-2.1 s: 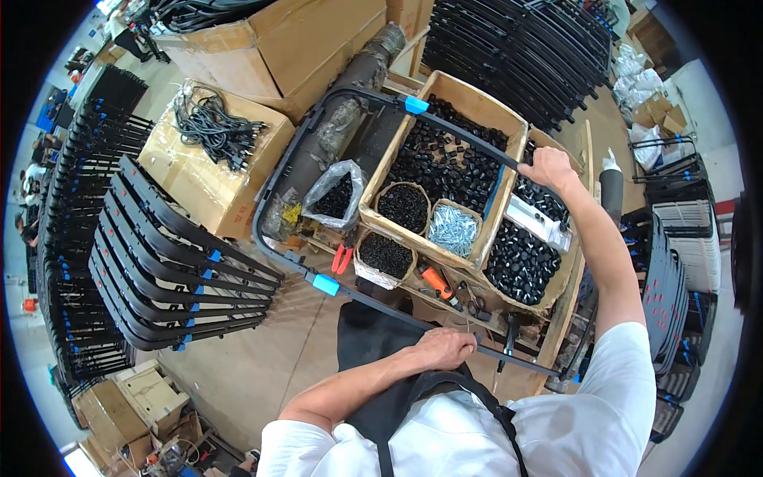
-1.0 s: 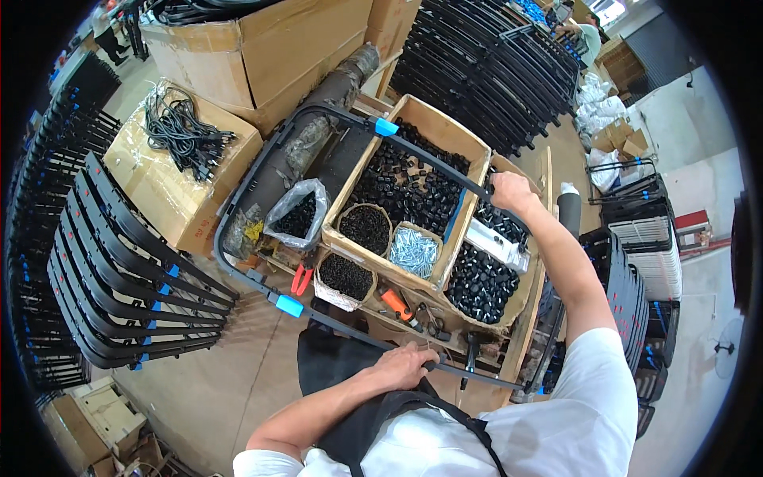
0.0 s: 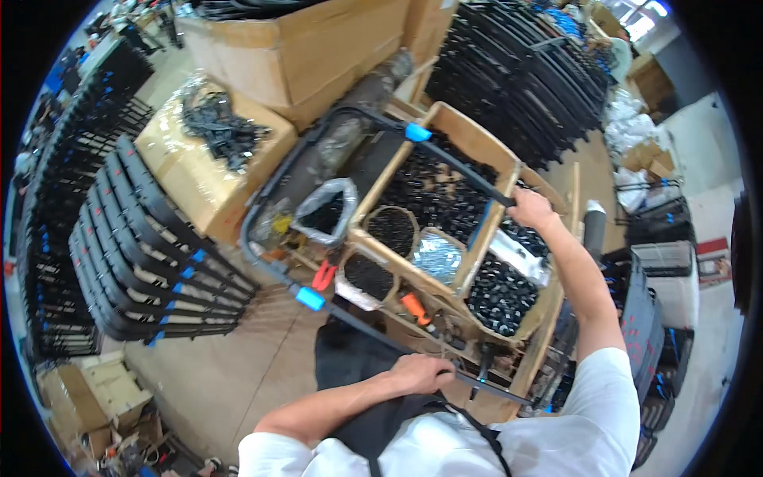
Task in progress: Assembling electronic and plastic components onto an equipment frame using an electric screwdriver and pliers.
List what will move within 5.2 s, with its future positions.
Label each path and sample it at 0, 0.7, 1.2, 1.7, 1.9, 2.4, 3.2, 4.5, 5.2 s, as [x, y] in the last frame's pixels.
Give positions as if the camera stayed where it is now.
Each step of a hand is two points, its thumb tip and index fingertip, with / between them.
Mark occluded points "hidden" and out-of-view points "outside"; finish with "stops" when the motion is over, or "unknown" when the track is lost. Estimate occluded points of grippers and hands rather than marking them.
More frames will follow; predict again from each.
black tubular frame with blue clips: [393, 248] [398, 233] [417, 235] [422, 239] [428, 244] [426, 245] [428, 242] [415, 240] [415, 240]
black power cord: hidden hidden [223, 125] [139, 89] [202, 145] [352, 287] [323, 292] [303, 376] [271, 347]
left hand: [445, 377]/[453, 368] [224, 128]/[219, 135] [219, 111]/[221, 120] [116, 53]/[128, 47] [208, 131]/[234, 133] [347, 303]/[340, 294] [323, 308]/[329, 311] [298, 374]/[295, 358] [240, 303]/[260, 308]
right hand: [519, 209]/[523, 201] [441, 372]/[448, 360] [449, 385]/[470, 378] [459, 390]/[469, 380] [457, 390]/[461, 389] [462, 380]/[463, 383] [441, 364]/[457, 363] [392, 270]/[372, 280] [279, 366]/[287, 363]

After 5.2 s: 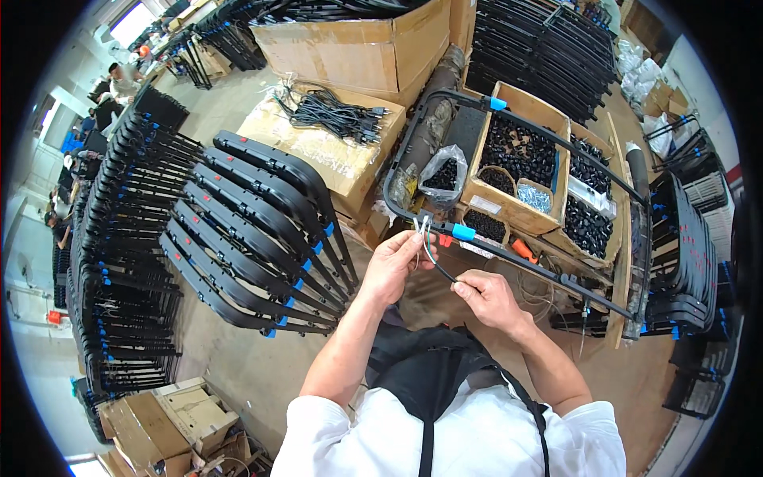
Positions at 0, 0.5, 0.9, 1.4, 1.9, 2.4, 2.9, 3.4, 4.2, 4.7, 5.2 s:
black power cord: [446, 273] [421, 272] [422, 270] [413, 265] [405, 255] [401, 255] [413, 231] [412, 211] [422, 218] stops
left hand: [415, 235]/[431, 239] [406, 242]/[412, 241] [413, 236]/[420, 239] [411, 236]/[417, 243] [393, 266]/[396, 263] [393, 274]/[398, 283] [399, 261]/[407, 264] [410, 239]/[415, 243] [413, 238]/[419, 243] stops
right hand: [456, 289]/[458, 290] [430, 285]/[427, 292] [427, 282]/[421, 290] [417, 278]/[409, 286] [408, 258]/[397, 265] [423, 218]/[433, 224] [457, 158]/[450, 165] [411, 178]/[412, 186] [451, 180]/[456, 182] [460, 175]/[459, 172] [461, 177]/[462, 179]

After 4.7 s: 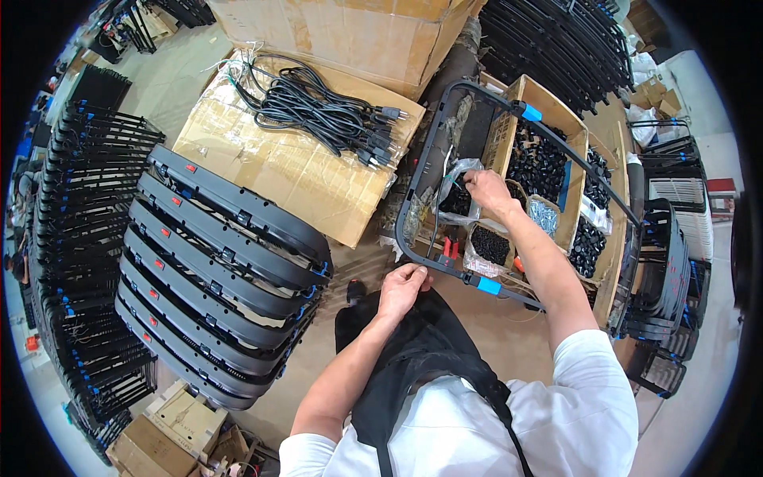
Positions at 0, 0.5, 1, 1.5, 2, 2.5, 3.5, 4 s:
black power cord: [430, 244] [434, 242] [429, 247] [425, 269] [417, 288] [411, 287] [403, 277] [400, 276]
small black cord clip: [465, 180] [466, 183] [432, 256] [414, 274] [417, 271] [418, 270] [410, 269] [405, 269]
left hand: [425, 269]/[429, 271] [424, 265]/[429, 273] [422, 265]/[427, 270] [418, 272]/[424, 269] [420, 263]/[420, 267] [418, 263]/[418, 272] [406, 275]/[408, 277] [406, 276]/[409, 275]
right hand: [469, 185]/[466, 180] [470, 188]/[469, 188] [442, 256]/[435, 255] [416, 286]/[419, 282] [430, 286]/[425, 283] [425, 269]/[418, 269] [419, 275]/[415, 267] [413, 280]/[406, 274]

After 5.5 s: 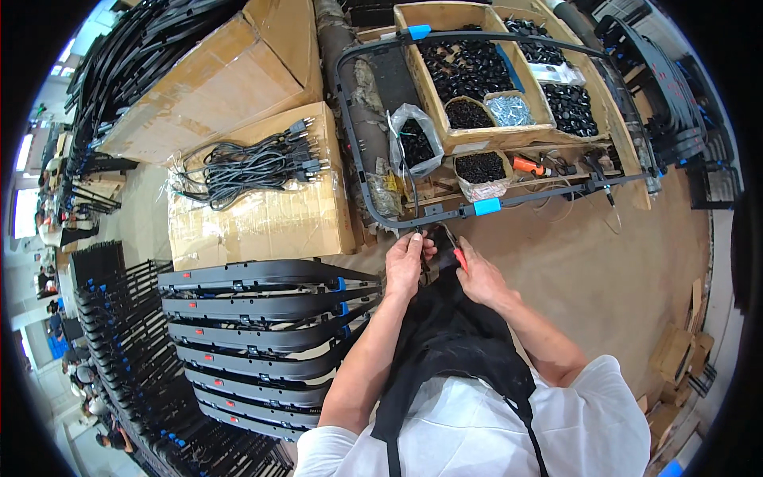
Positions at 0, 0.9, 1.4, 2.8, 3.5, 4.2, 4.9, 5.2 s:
black power cord: [423, 244] [410, 248] [410, 253] [410, 253] [410, 253] [410, 253] [410, 253] hidden
red-handled pliers: [457, 252] [437, 265] [443, 263] [461, 222] [448, 198] stops
black vented plastic cover: hidden hidden hidden hidden [125, 26] hidden [436, 106] [393, 129]
left hand: [417, 235]/[425, 234] [410, 234]/[412, 230] [418, 194]/[405, 200] [396, 184]/[383, 181] [90, 78]/[83, 66] unknown
right hand: [461, 270]/[464, 239] [445, 287]/[444, 238] [443, 283]/[434, 243] [440, 232]/[445, 225] [484, 240]/[480, 236] [518, 106]/[499, 101] [490, 113]/[475, 128] [418, 126]/[418, 138]

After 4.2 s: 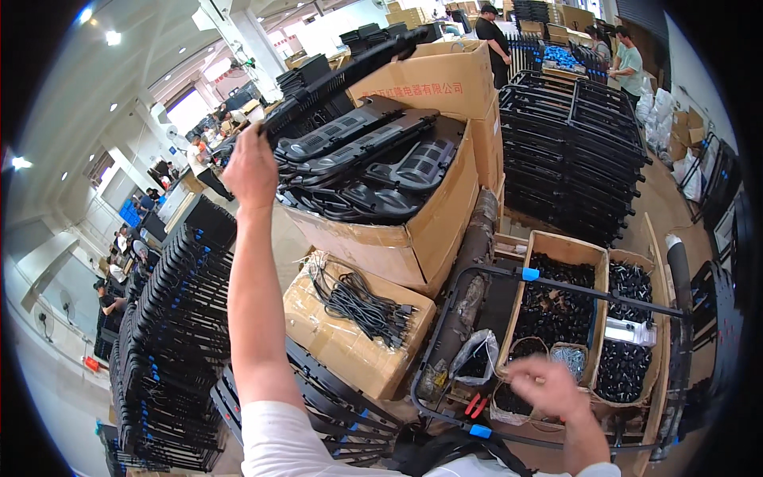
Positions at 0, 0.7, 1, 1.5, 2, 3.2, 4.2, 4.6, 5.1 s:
black vented plastic cover: [340, 81] [479, 359] [462, 346] [459, 341] [450, 337] stops
orange electric screwdriver: [556, 409] [556, 409] [556, 409] [556, 409] [556, 409] [564, 433] outside [596, 448] [562, 396]
handful of small black screws: hidden hidden hidden hidden hidden hidden [518, 408] [530, 397] [494, 395]
left hand: [257, 137]/[255, 126] [405, 296]/[395, 272] [425, 373]/[419, 358] [426, 380]/[422, 365] [513, 401]/[520, 396] [500, 408]/[507, 406] [532, 399]/[527, 407] [538, 390]/[543, 394] [496, 376]/[501, 381]
right hand: [520, 389]/[516, 378] [508, 381]/[500, 382] [481, 352]/[480, 357] [468, 348]/[471, 351] [530, 466]/[520, 471] [562, 434]/[555, 432] outside [578, 452]/[602, 430] [544, 402]/[558, 372]

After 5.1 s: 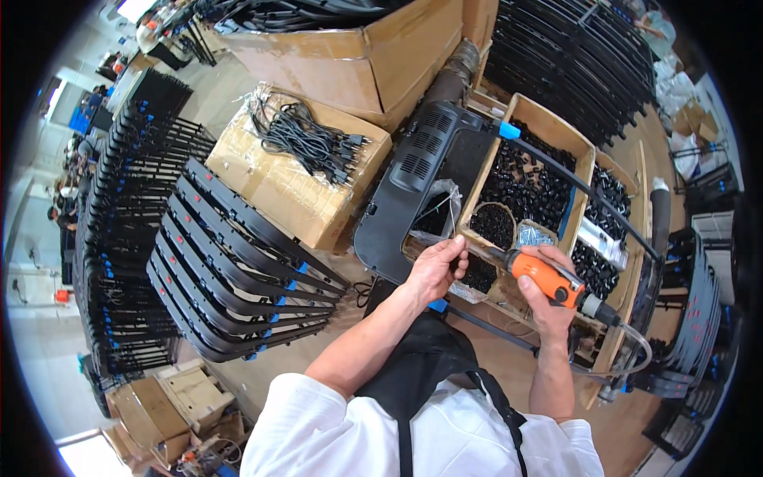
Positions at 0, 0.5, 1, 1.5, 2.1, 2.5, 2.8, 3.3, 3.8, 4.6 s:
orange electric screwdriver: [548, 279] [470, 203] [427, 153] [423, 137] [425, 134] [420, 136] [412, 141] [399, 151] [406, 150] [479, 305]
handful of small black screws: [455, 261] [423, 221] [413, 203] hidden hidden hidden hidden hidden hidden [415, 307]
left hand: [460, 238]/[466, 245] [418, 197]/[430, 202] [405, 184]/[419, 186] [355, 226]/[360, 228] [382, 223]/[373, 215] [381, 228]/[374, 219] [381, 226]/[374, 216] [383, 225]/[375, 216] [376, 219]/[372, 212] [422, 287]/[431, 290]
right hand: [520, 282]/[541, 249] [451, 220]/[464, 187] [422, 176]/[432, 148] [414, 158]/[419, 128] [411, 152]/[415, 129] [410, 157]/[414, 132] [402, 162]/[405, 139] [392, 169]/[392, 150] [399, 170]/[400, 145] [462, 314]/[485, 281]

